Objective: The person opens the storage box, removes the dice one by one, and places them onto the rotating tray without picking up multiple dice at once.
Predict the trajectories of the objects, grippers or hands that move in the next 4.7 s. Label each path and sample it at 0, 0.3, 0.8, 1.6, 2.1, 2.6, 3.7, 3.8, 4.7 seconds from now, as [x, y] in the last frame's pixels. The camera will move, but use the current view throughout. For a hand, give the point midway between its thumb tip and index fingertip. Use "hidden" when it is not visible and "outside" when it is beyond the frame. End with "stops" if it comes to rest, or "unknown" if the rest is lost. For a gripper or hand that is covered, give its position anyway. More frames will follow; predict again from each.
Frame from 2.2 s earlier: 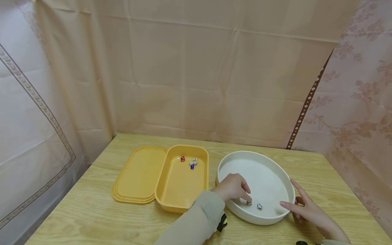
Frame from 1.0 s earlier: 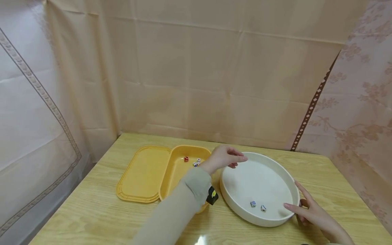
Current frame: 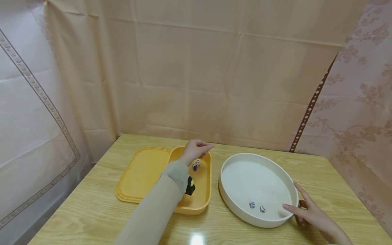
blue translucent die: [195, 169] [195, 169] [195, 169] hidden hidden [196, 169] [199, 167] [198, 166] [207, 154]
left hand: [213, 146] [209, 151] [202, 161] [198, 169] [198, 170] [199, 172] [201, 170] [201, 169] [211, 156]

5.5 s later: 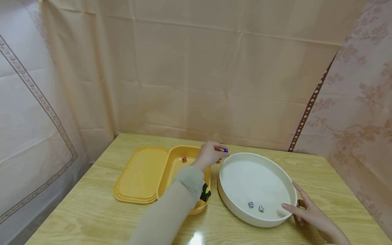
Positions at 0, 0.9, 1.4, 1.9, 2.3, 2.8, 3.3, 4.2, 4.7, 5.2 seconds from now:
blue translucent die: [225, 150] [245, 168] [245, 174] [249, 182] [249, 185] [248, 189] stops
left hand: [229, 152] [249, 170] [249, 177] [253, 185] [252, 189] [251, 192] [251, 191] [251, 163] [229, 152] [209, 153]

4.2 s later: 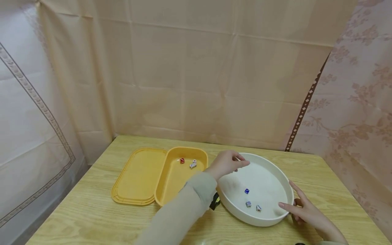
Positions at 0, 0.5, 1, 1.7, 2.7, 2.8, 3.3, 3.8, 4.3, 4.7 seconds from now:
white die with colored pips: [192, 166] hidden hidden hidden [191, 166] [191, 166] [191, 163] [192, 159] [197, 151] [211, 146]
left hand: [248, 163] [226, 152] [207, 154] [195, 163] [194, 168] [194, 168] [193, 166] [193, 162] [200, 153] [213, 147]

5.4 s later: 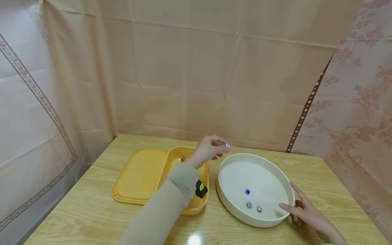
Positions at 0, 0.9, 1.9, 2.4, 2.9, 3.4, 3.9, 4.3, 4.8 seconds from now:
white die with colored pips: [227, 145] [242, 161] [246, 174] [245, 179] [246, 184] [247, 191] [247, 194] stops
left hand: [231, 147] [245, 164] [250, 177] [249, 181] [248, 188] [249, 195] [248, 199] stops

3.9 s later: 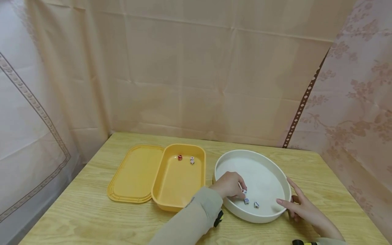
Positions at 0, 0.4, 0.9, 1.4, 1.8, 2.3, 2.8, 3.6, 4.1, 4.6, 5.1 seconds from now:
left hand: [245, 196] [245, 196] [244, 196] [242, 194] [244, 184] [241, 165] [226, 152] [205, 149] [199, 154] [197, 159] [196, 162]

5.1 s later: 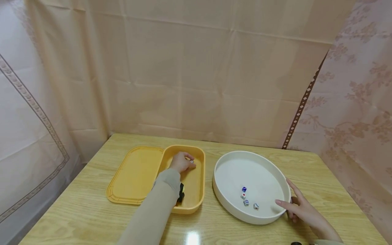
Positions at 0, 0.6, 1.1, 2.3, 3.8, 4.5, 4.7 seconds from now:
white die with colored pips: [192, 162] [193, 163] [194, 162] [194, 155] [217, 143] [230, 155] [233, 158]
left hand: [196, 163] [196, 166] [196, 165] [197, 157] [220, 146] [234, 157] [237, 160]

